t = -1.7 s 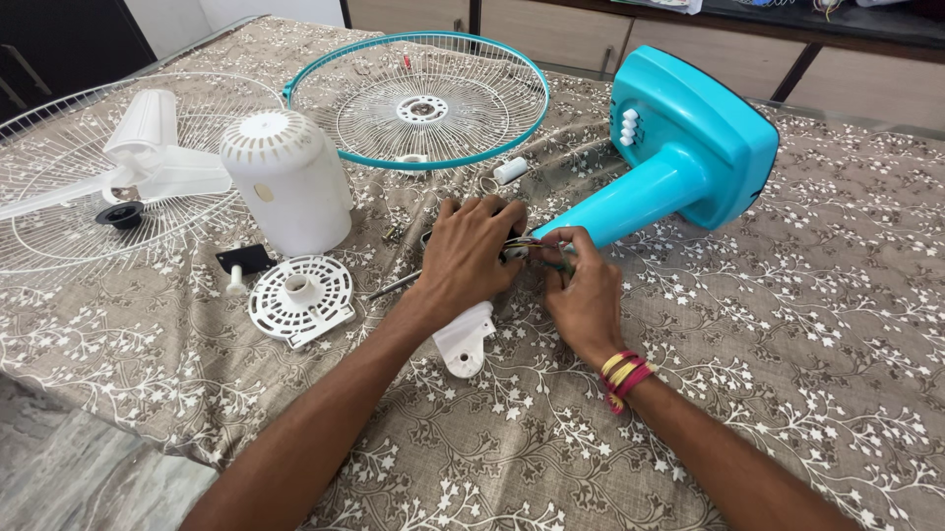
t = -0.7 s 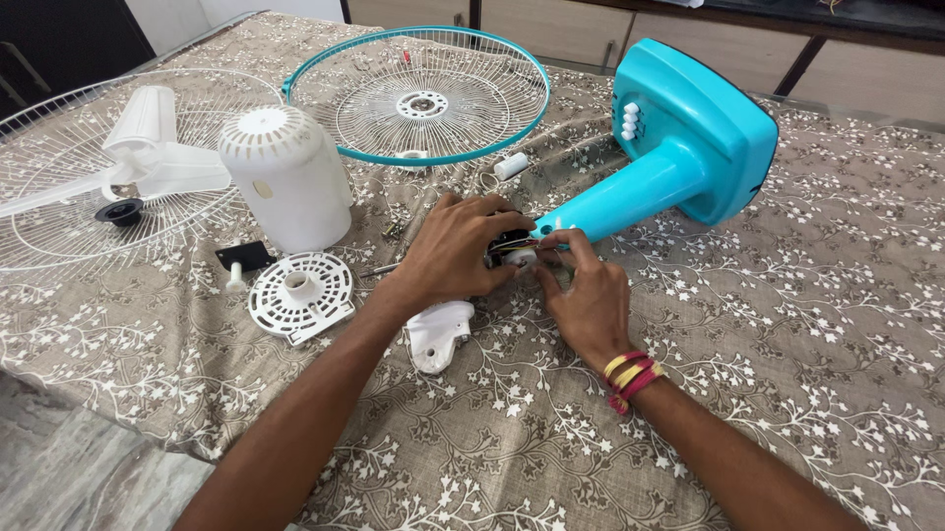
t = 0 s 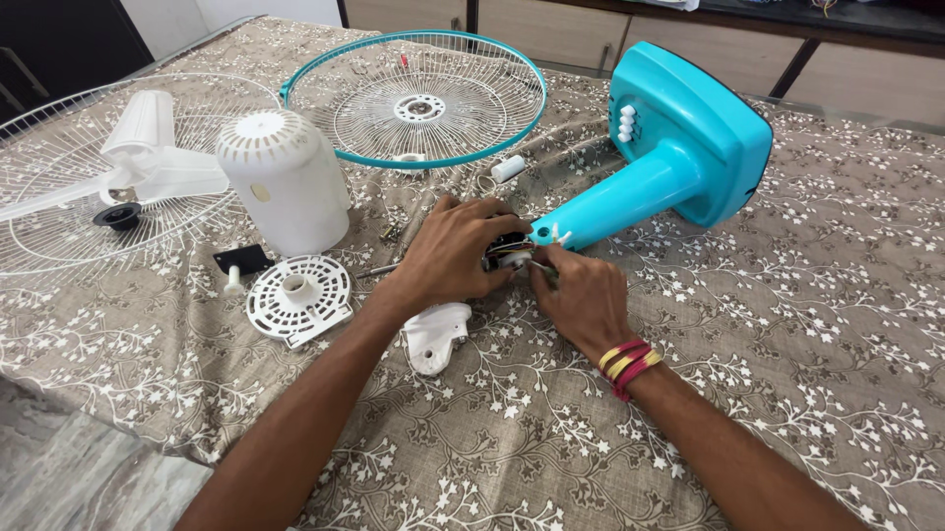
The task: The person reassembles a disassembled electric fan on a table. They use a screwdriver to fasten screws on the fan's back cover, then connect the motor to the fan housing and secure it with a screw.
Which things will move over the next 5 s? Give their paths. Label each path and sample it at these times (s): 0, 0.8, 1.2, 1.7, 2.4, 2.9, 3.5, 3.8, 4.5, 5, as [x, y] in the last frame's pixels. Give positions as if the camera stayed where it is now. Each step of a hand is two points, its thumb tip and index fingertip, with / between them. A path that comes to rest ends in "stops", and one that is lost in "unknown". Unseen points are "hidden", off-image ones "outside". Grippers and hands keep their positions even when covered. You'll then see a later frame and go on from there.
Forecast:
green-handled screwdriver: [548, 270] [551, 270] [572, 262] [664, 318] hidden hidden hidden hidden [660, 327] [660, 327]
right hand: [530, 267]/[539, 257] [530, 263]/[537, 254] [541, 262]/[542, 252] [632, 309]/[635, 289] [572, 311]/[567, 310] [579, 321]/[565, 310] [562, 328]/[550, 317] [549, 299]/[549, 295] [520, 265]/[528, 254] [521, 260]/[529, 262]

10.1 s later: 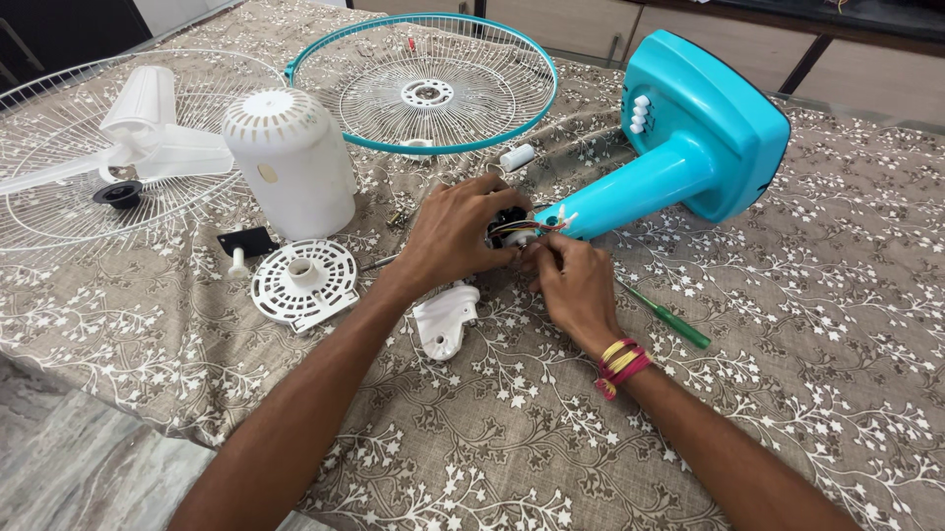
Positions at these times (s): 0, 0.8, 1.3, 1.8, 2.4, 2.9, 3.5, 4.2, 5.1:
green-handled screwdriver: [667, 317] [638, 298] [620, 286] [569, 272] [561, 263] [558, 266] [567, 276] [553, 265] [546, 257]
left hand: [514, 258]/[521, 213] [515, 261]/[518, 197] [524, 262]/[502, 193] [513, 249]/[489, 201] [515, 247]/[489, 202] [514, 246]/[490, 198] [515, 247]/[489, 191] [516, 245]/[486, 196] [518, 249]/[489, 188]
right hand: [535, 243]/[528, 254] [598, 270]/[612, 266] [631, 297]/[640, 298] [550, 280]/[562, 266] [566, 265]/[567, 260] [567, 263]/[562, 261] [551, 279]/[562, 265] [560, 263]/[545, 276] [552, 254]/[549, 277]

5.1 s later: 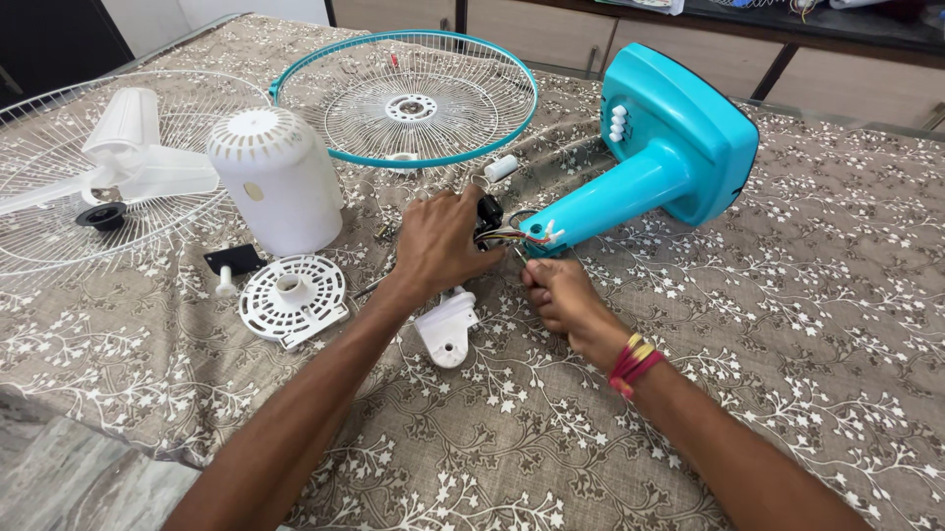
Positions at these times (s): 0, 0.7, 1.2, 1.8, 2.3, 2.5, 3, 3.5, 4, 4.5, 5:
green-handled screwdriver: [529, 265] [527, 262] [543, 277] [489, 321] [496, 306] [505, 305] [526, 300] [554, 274] [554, 274] [563, 267] [557, 273]
left hand: [501, 258]/[471, 200] [517, 240]/[474, 211] [480, 207]/[471, 208] [470, 194]/[459, 199] [454, 192]/[442, 201] [452, 191]/[438, 211] [452, 191]/[437, 204] [457, 198]/[431, 205] [460, 198]/[424, 196] [456, 200]/[430, 199] [457, 192]/[433, 208]
right hand: [534, 263]/[532, 286] [528, 257]/[529, 291] [520, 287]/[527, 256] [441, 347]/[484, 279] [463, 328]/[490, 261] [475, 327]/[493, 264] [483, 332]/[492, 263] [521, 321]/[515, 260] [528, 305]/[518, 242] [533, 307]/[528, 252] [515, 308]/[532, 251]

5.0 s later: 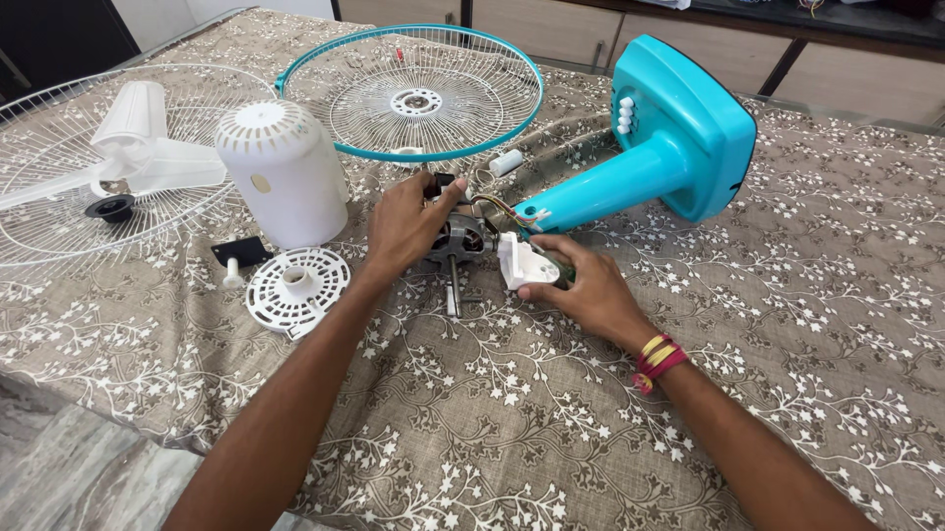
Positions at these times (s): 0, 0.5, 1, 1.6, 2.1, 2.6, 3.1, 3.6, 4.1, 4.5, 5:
turquoise fan base with stand: [663, 153] [663, 153] [663, 153] [663, 153] [663, 153] [663, 153] [658, 143] [672, 155] [676, 170] [689, 182] [693, 179]
fan motor with white pivot bracket: [459, 235] [458, 236] [457, 236] [458, 231] [461, 231] [456, 230] [445, 217] [440, 223] [436, 220] [445, 230] [447, 226]
green-handled screwdriver: [561, 265] [560, 262] [564, 264] [559, 284] [566, 289] [580, 305] stops
left hand: [461, 183]/[437, 200] [461, 185]/[444, 200] [457, 187]/[443, 200] [459, 183]/[458, 196] [478, 213]/[457, 192] [520, 257]/[513, 244] [541, 271]/[517, 234] [545, 264]/[504, 217] [489, 220]/[484, 227] [449, 331]/[496, 223] [486, 280]/[480, 211]
right hand: [518, 300]/[536, 244] [517, 312]/[529, 246] [517, 305]/[529, 250] [526, 321]/[510, 287] [542, 299]/[554, 291] [591, 238]/[590, 209] [569, 228]/[539, 178] [611, 254]/[578, 208] [571, 272]/[542, 211] [575, 274]/[547, 210] [580, 263]/[555, 199]

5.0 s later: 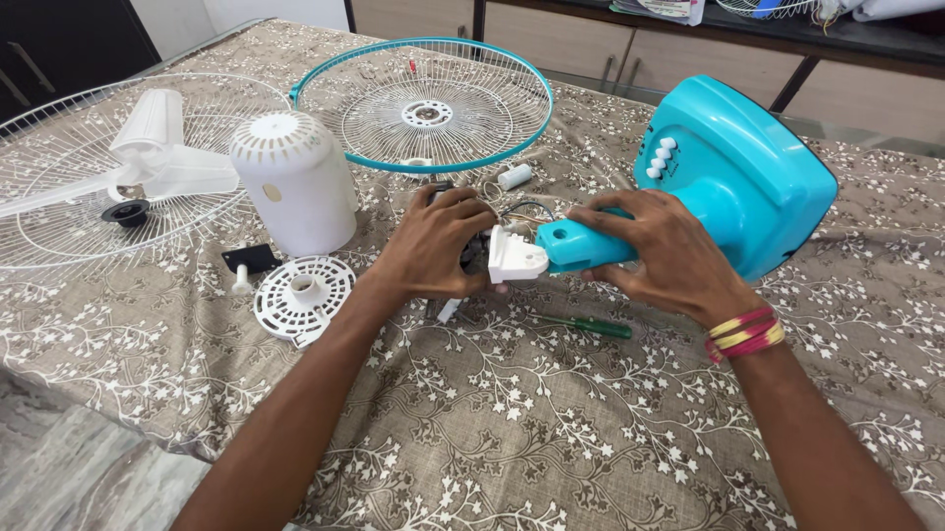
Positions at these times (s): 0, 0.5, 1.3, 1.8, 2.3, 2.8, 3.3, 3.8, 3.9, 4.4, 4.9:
turquoise fan base with stand: [709, 204] [724, 202] [715, 206] [711, 207] [709, 216] [715, 221] [711, 219] [703, 221] [699, 220] [688, 207] [691, 207]
left hand: [497, 295]/[493, 226] [508, 281]/[496, 210] [507, 276]/[498, 209] [512, 284]/[498, 213] [515, 285]/[497, 218] [509, 272]/[492, 229] [517, 279]/[492, 230] [507, 276]/[495, 227] [507, 276]/[496, 227] [504, 277]/[495, 223] [500, 276]/[498, 222]
right hand: [591, 282]/[568, 218] [594, 265]/[574, 201] [595, 269]/[568, 210] [590, 271]/[561, 215] [582, 278]/[550, 222] [581, 287]/[553, 247] [578, 286]/[552, 245] [580, 286]/[552, 242] [580, 286]/[551, 239] [556, 278]/[537, 224] [570, 268]/[549, 217]

